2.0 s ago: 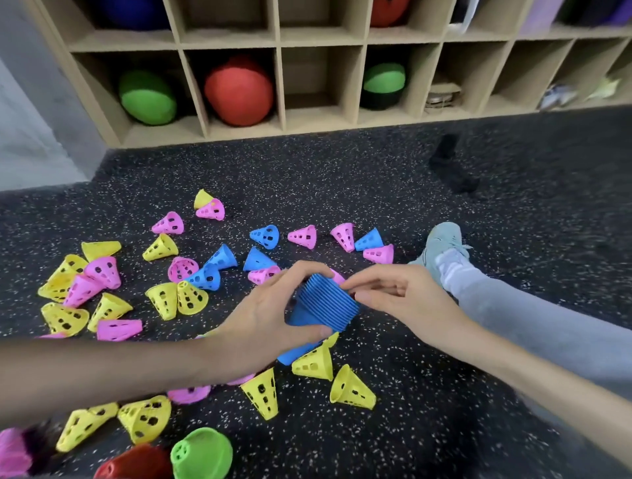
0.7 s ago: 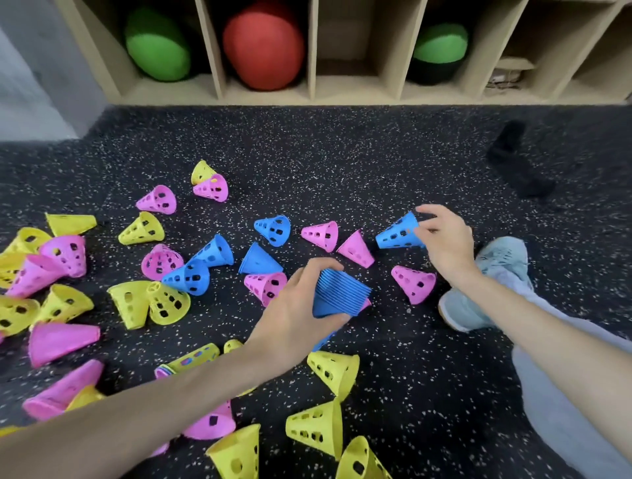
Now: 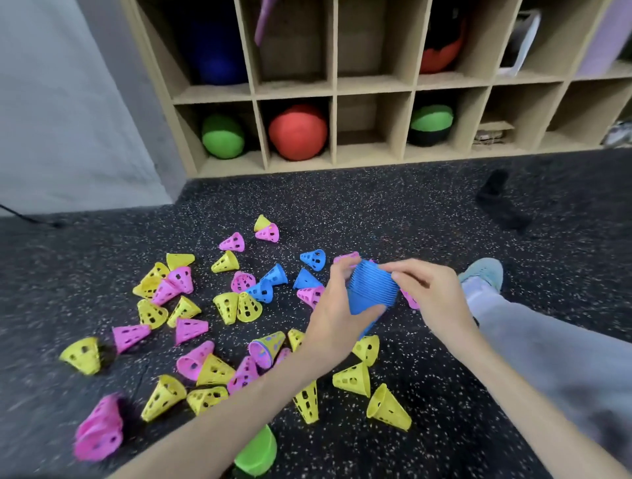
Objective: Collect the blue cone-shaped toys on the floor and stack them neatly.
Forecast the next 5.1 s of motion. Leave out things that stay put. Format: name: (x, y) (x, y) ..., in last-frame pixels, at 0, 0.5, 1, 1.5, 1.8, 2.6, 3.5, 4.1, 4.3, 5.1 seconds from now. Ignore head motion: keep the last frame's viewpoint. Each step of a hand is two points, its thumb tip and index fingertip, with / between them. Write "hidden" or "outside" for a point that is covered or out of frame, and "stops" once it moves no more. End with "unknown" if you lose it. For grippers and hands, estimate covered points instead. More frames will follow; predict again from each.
stack of blue cones: (370, 291) (362, 299) (377, 298) (384, 297) (381, 292) (424, 269) (394, 295) (381, 309) (379, 315) (372, 328)
blue perforated cone: (306, 281) (306, 281) (306, 281) (306, 281) (307, 282) (350, 287) (366, 316) hidden hidden hidden
left hand: (382, 307)/(361, 264) (370, 320)/(355, 272) (335, 283)/(328, 275) (312, 275)/(310, 276) (300, 280)/(302, 272) (346, 270)/(360, 267) (376, 298)/(382, 278) (361, 293)/(366, 289) (317, 295)/(317, 291) (267, 302)/(263, 274)
right hand: (395, 276)/(380, 268) (363, 315)/(368, 279) (378, 304)/(388, 279) (385, 305)/(389, 284) (384, 297)/(390, 278) (425, 275)/(434, 259) (396, 301)/(400, 282) (380, 324)/(394, 295) (379, 330)/(392, 300) (367, 354)/(378, 312)

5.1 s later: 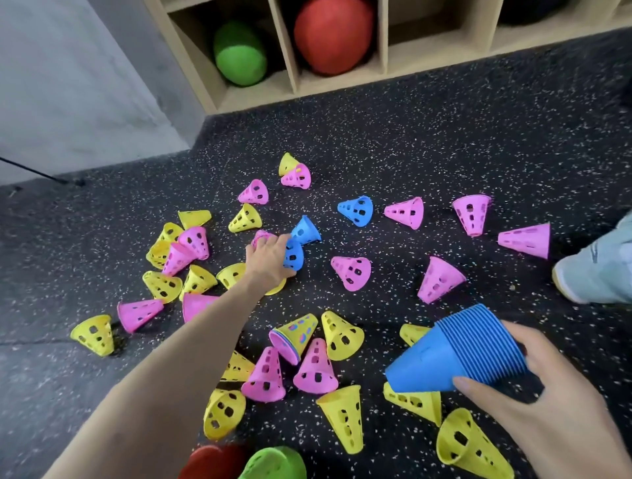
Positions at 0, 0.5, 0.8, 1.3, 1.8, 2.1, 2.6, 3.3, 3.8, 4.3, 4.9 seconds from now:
stack of blue cones: (458, 353) (511, 311) (553, 315) (495, 335) (506, 343) (483, 351) (484, 350) (519, 320) (461, 345) (502, 338) (507, 338)
blue perforated cone: (291, 256) (348, 265) (417, 317) hidden hidden hidden hidden hidden hidden hidden hidden
blue perforated cone: (304, 231) (304, 231) (304, 231) (304, 231) (304, 231) (304, 231) (310, 244) (381, 295) (401, 346) hidden hidden
left hand: (294, 272)/(287, 235) (368, 289)/(351, 235) (459, 356)/(428, 263) (489, 377)/(456, 281) (346, 278)/(340, 246) (314, 263)/(298, 226) (307, 262)/(307, 233) (393, 322)/(382, 263) (439, 379)/(420, 314) (441, 316)/(443, 292) (382, 222)/(367, 215)
right hand: (448, 397)/(472, 324) (502, 342)/(536, 292) (535, 341)/(581, 295) (491, 374)/(523, 316) (506, 363)/(533, 324) (476, 375)/(499, 331) (481, 373)/(501, 336) (517, 336)/(548, 296) (481, 353)/(493, 317) (502, 360)/(537, 317) (503, 355)/(532, 327)

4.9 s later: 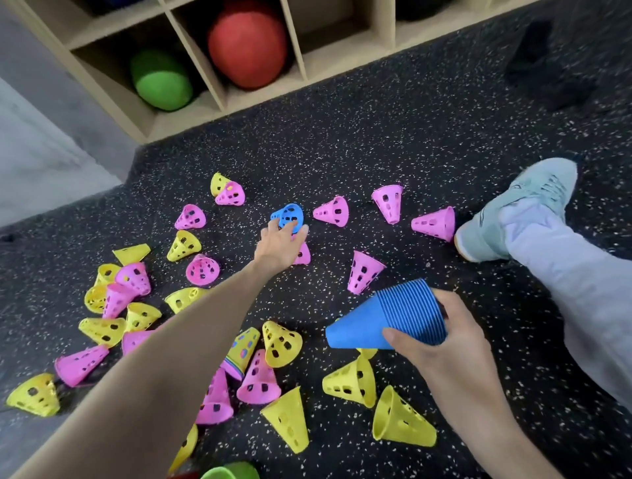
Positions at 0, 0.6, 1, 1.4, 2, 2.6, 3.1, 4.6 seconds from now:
stack of blue cones: (388, 317) (387, 311) (375, 286) (367, 394) (301, 448) (279, 447) (288, 421) (306, 404)
blue perforated cone: (288, 216) (290, 221) (289, 268) (282, 394) hidden hidden hidden hidden
yellow perforated cone: (243, 350) (243, 350) (243, 350) (243, 350) (243, 350) (243, 350) (237, 354) (215, 379)
left hand: (304, 227)/(293, 222) (305, 233)/(280, 212) (288, 299)/(278, 258) (282, 451)/(260, 380) outside/(243, 446) (210, 467)/(219, 438) (227, 378)/(216, 341) (213, 389)/(190, 358)
right hand: (387, 333)/(406, 303) (382, 327)/(403, 296) (366, 307)/(397, 268) (349, 436)/(378, 383) outside/(312, 425) outside/(287, 432) (279, 454)/(303, 404) (297, 436)/(328, 386)

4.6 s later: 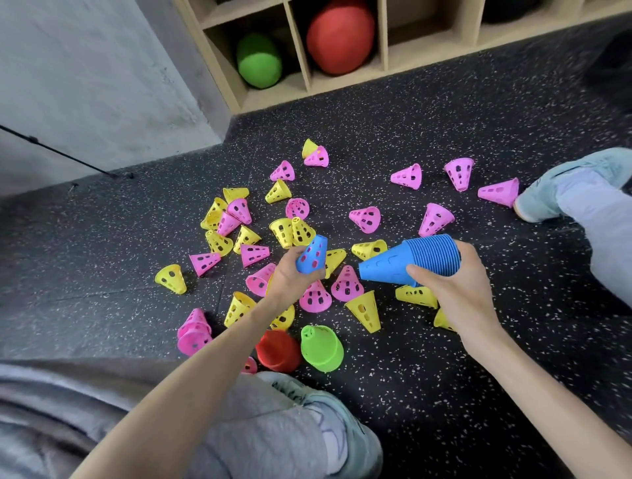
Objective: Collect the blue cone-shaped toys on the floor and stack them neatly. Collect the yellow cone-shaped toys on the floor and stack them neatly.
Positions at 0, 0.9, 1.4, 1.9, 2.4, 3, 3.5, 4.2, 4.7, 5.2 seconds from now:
stack of blue cones: (413, 262) (448, 253) (424, 264) (393, 319) (396, 350) stops
blue perforated cone: (313, 255) (386, 238) hidden hidden hidden hidden hidden hidden hidden hidden
yellow perforated cone: (364, 310) (364, 310) (364, 310) (364, 310) (364, 310) (364, 310) (370, 316) (404, 287) (421, 295) (408, 289)
yellow perforated cone: (442, 320) (442, 320) (442, 320) (442, 320) (442, 320) (442, 320) (454, 327) (479, 256) (445, 269) (423, 285)
left hand: (325, 271)/(309, 249) (395, 240)/(369, 215) (414, 272)/(393, 247) (385, 331)/(371, 301) (399, 358)/(400, 322) (383, 305)/(383, 290) (363, 315)/(366, 293) (408, 270)/(414, 267) (428, 284)/(431, 281) (417, 274)/(417, 252)
right hand: (413, 267)/(435, 244) (443, 255)/(470, 238) (439, 265)/(447, 256) (403, 327)/(407, 313) (408, 354)/(407, 344) (434, 308)/(423, 296) (463, 320)/(445, 314) (507, 259)/(508, 256) (463, 280)/(468, 281) (428, 300)/(429, 295)

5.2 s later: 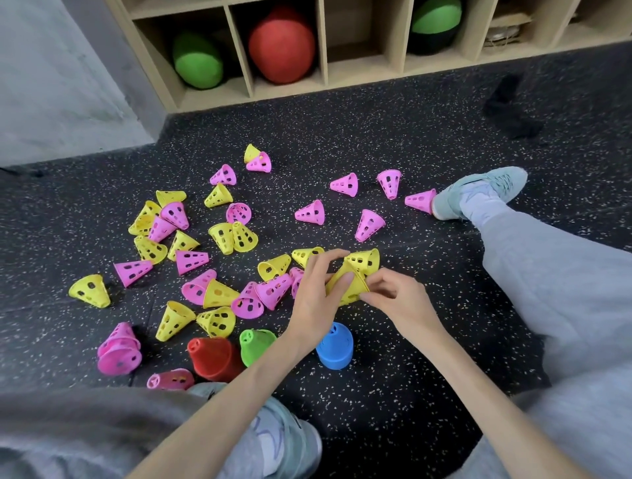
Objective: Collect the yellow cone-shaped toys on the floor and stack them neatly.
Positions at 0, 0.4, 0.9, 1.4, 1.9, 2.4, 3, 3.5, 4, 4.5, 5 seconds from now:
yellow perforated cone: (343, 287) (336, 273) (323, 287) (320, 284) (324, 295) (323, 294) (316, 298) (307, 302) (300, 308) (306, 311) (318, 291)
yellow perforated cone: (354, 291) (354, 291) (352, 286) (356, 276) (350, 280) hidden hidden hidden hidden hidden hidden
yellow perforated cone: (363, 261) (363, 261) (363, 261) (363, 261) (363, 261) (363, 261) (354, 269) (353, 264) (332, 284) (329, 288) hidden
left hand: (349, 273)/(349, 253) (341, 271)/(339, 255) (326, 289)/(322, 276) (327, 282)/(322, 265) (339, 290)/(328, 262) (333, 288)/(335, 267) (323, 299)/(322, 283) (316, 301)/(315, 284) (314, 302)/(306, 281) (322, 300)/(313, 279) (327, 280)/(317, 264)
right hand: (359, 296)/(360, 292) (356, 284)/(352, 272) (362, 304)/(355, 286) (377, 272)/(366, 259) (361, 286)/(352, 270) (349, 291)/(335, 277) (350, 288)/(347, 263) (349, 282)/(350, 262) (345, 285)/(337, 268) (341, 299)/(324, 282) (333, 296)/(325, 268)

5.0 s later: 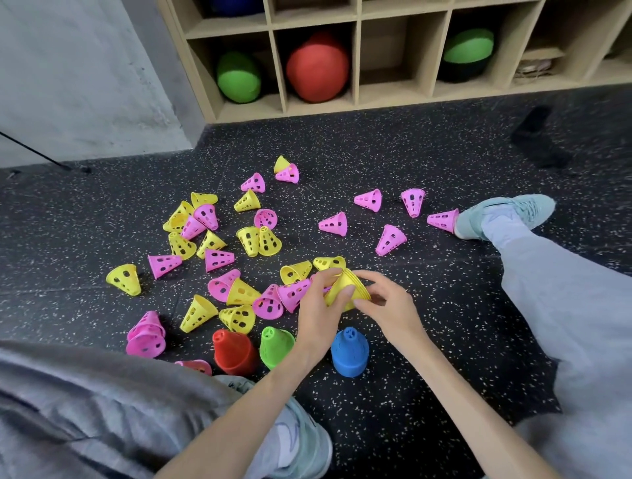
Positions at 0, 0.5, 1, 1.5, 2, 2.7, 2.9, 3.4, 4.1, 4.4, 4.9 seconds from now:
yellow perforated cone: (347, 289) (353, 276) (363, 280) (366, 281) (378, 272) (363, 281) (364, 279) (363, 276) (372, 257) (335, 249) (272, 285)
yellow perforated cone: (330, 264) (330, 264) (330, 264) (340, 268) (356, 268) hidden hidden hidden hidden hidden hidden
yellow perforated cone: (295, 273) (295, 273) (295, 273) (295, 273) (295, 273) (295, 273) (295, 273) (300, 270) (303, 256) (283, 279) (256, 297)
left hand: (349, 286)/(341, 270) (356, 270)/(352, 258) (335, 274)/(333, 253) (328, 263)/(329, 266) (364, 280)/(362, 278) (354, 281)/(349, 268) (329, 271)/(318, 260) (314, 272)/(304, 268) (298, 243)/(305, 237) (294, 266)/(297, 264) (267, 291)/(265, 279)
right hand: (354, 302)/(349, 274) (363, 280)/(361, 259) (374, 280)/(376, 265) (377, 282)/(379, 266) (385, 275)/(393, 258) (378, 291)/(384, 266) (377, 288)/(384, 264) (376, 285)/(382, 263) (384, 268)/(393, 244) (353, 262)/(355, 232) (282, 299)/(273, 268)

